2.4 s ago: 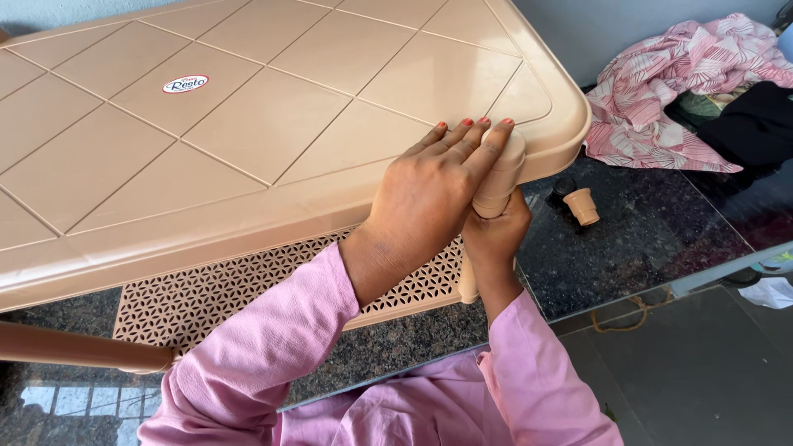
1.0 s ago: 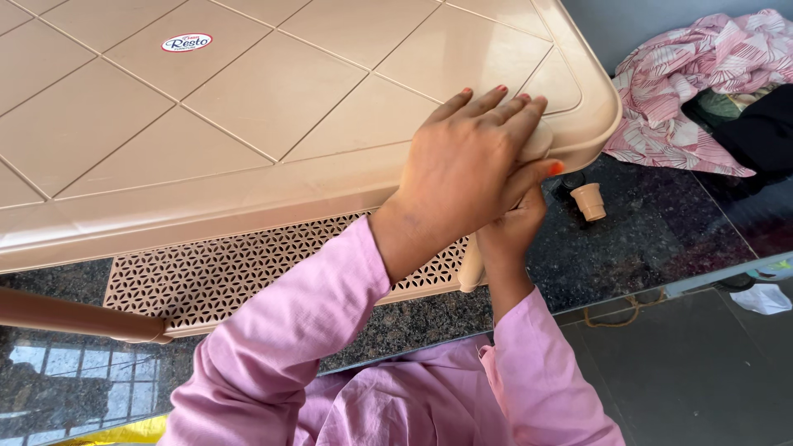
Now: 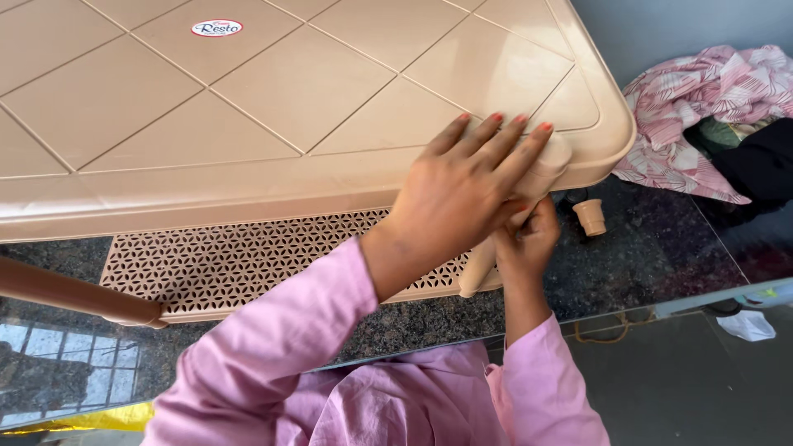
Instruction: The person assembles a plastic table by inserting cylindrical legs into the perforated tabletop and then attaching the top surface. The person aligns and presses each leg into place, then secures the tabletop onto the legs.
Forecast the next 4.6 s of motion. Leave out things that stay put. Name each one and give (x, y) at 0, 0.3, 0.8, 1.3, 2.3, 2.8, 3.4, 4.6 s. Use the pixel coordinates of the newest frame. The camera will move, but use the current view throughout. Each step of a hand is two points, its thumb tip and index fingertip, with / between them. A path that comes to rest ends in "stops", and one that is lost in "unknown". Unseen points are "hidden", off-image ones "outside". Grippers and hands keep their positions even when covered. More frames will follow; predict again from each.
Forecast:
beige plastic tabletop: (242, 62) (243, 69) (230, 53) (232, 63) (234, 61) (214, 66) (164, 85) (45, 130)
beige cylindrical table leg: (491, 248) (487, 253) (490, 259) (485, 250) (475, 231) stops
left hand: (520, 194)/(545, 119) (510, 191)/(553, 123) (532, 203)/(591, 157) (570, 191)/(611, 139) (527, 153)/(536, 95) (431, 159)/(428, 103) (285, 192)/(263, 134) outside
right hand: (486, 207)/(514, 185) (489, 201)/(583, 176) (485, 203)/(511, 183) (507, 184)/(556, 142) (540, 131)/(553, 111) (453, 130)/(458, 111) (285, 162)/(292, 145) outside

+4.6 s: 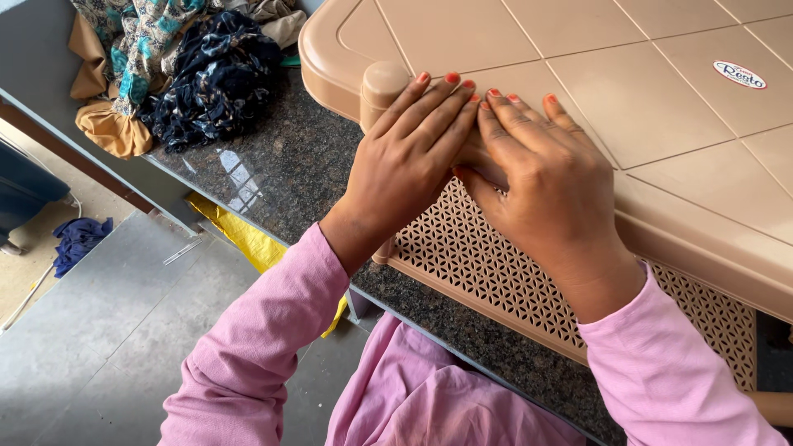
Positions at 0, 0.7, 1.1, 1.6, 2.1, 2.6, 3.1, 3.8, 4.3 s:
beige plastic tabletop: (688, 99) (691, 102) (677, 97) (662, 96) (663, 96) (666, 96) (653, 88) (628, 86) (648, 92)
beige cylindrical table leg: (383, 248) (394, 227) (388, 223) (375, 205) (383, 190) (379, 196) (376, 210) (372, 213) (379, 209)
left hand: (459, 142)/(477, 95) (421, 133)/(411, 94) (432, 143)/(373, 97) (404, 137)/(320, 92) (408, 152)/(314, 116) (407, 134)/(320, 98) (417, 138)/(379, 77) (413, 129)/(374, 88) (409, 145)/(374, 85)
right hand: (462, 168)/(482, 105) (468, 168)/(454, 109) (472, 171)/(455, 115) (473, 176)/(460, 120) (467, 171)/(454, 127) (462, 175)/(447, 124) (421, 139)/(381, 85) (400, 140)/(377, 89) (399, 146)/(379, 91)

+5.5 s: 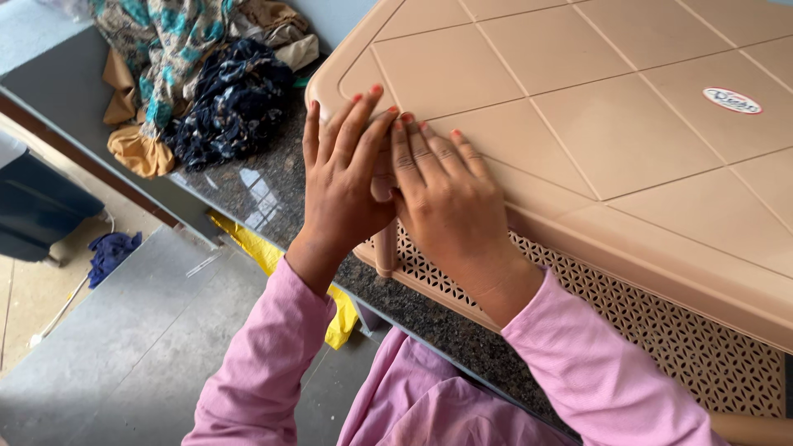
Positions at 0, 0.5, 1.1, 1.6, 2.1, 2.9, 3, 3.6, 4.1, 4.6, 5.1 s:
beige plastic tabletop: (694, 118) (730, 130) (714, 129) (734, 134) (748, 133) (759, 136) (759, 133) (782, 136) (786, 139) (791, 140) (781, 145)
left hand: (399, 166)/(391, 111) (406, 165)/(396, 111) (424, 180)/(426, 114) (431, 188)/(435, 113) (475, 188)/(483, 133) (589, 189)/(591, 150) (596, 192)/(598, 154) (698, 236)/(699, 192) outside outside outside
right hand: (397, 183)/(397, 123) (405, 181)/(403, 122) (425, 191)/(423, 138) (433, 192)/(435, 140) (495, 209)/(541, 152) (564, 230)/(631, 165) (572, 235)/(643, 169) (677, 270)/(765, 209) (774, 310)/outside outside outside

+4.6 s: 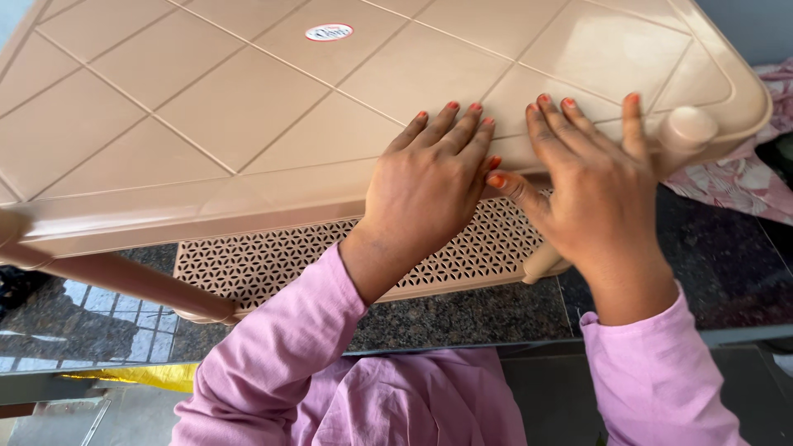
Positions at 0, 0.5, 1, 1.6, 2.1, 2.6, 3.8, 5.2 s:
beige plastic tabletop: (335, 64) (345, 69) (352, 66) (356, 61) (348, 63) (348, 63) (350, 68) (353, 71)
left hand: (493, 162)/(484, 119) (597, 155)/(590, 111) (628, 197)/(682, 112) (625, 172)/(685, 109) (632, 170)/(689, 109) (633, 170)/(689, 111) (636, 202)/(686, 134) (620, 229)/(674, 157)
right hand: (491, 178)/(534, 119) (594, 173)/(646, 119) (631, 209)/(698, 94) (642, 183)/(705, 98) (642, 141)/(709, 98) (627, 146)/(763, 111) (668, 157)/(696, 146) (639, 181)/(692, 175)

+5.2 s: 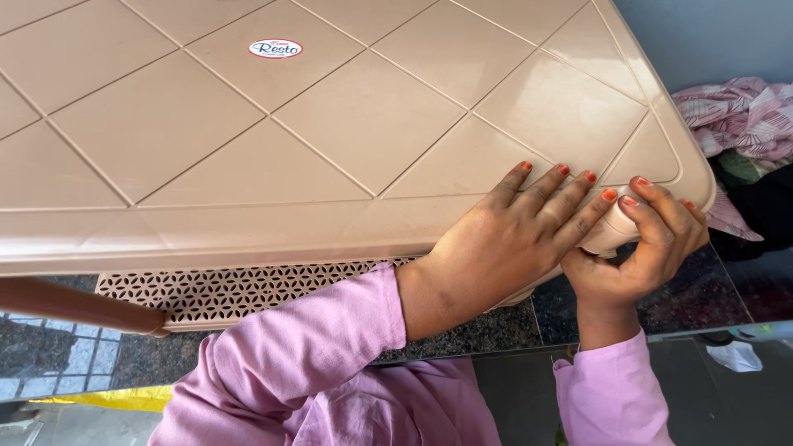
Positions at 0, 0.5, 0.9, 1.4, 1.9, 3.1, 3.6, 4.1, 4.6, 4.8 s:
beige plastic tabletop: (285, 81) (284, 77) (280, 74) (286, 73) (283, 81) (289, 82) (282, 100) (291, 145) (276, 160) (269, 158)
left hand: (559, 254)/(608, 186) (598, 244)/(661, 182) (599, 245)/(657, 186) (577, 242)/(625, 176) (583, 239)/(623, 177) (536, 246)/(566, 185) (455, 234)/(468, 171) (364, 239)/(358, 180) (259, 236)/(209, 175) (205, 232)/(150, 175)
right hand: (578, 204)/(625, 202) (564, 218)/(651, 188) (578, 212)/(655, 195) (570, 206)/(642, 192) (590, 196)/(635, 200) (531, 229)/(589, 193) (444, 231)/(487, 183) (372, 254)/(395, 197) (243, 292)/(266, 198) (207, 304)/(219, 197)

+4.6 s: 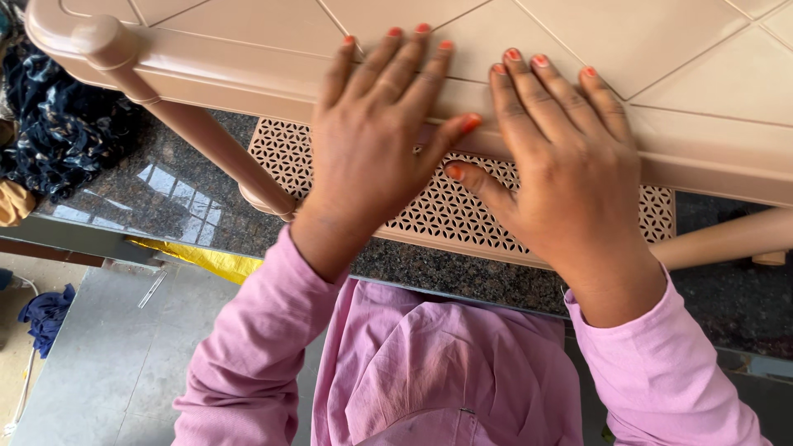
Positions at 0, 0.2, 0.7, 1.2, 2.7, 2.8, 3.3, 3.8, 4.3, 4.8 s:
beige plastic tabletop: (533, 22) (523, 20) (522, 11) outside outside outside outside outside outside outside
left hand: (472, 113)/(442, 35) (420, 97)/(382, 26) (306, 66)/(273, 14) (185, 35)/outside (89, 45)/outside (68, 53)/outside (47, 72)/(94, 11) (97, 40)/outside (95, 74)/(106, 45) (162, 33)/outside
right hand: (445, 166)/(499, 69) (404, 171)/(449, 59) (313, 163)/(336, 40) (235, 141)/(222, 14) (145, 72)/outside (115, 74)/outside (71, 79)/(59, 19) (121, 97)/(60, 38) (107, 99)/(78, 58) (190, 117)/(162, 64)

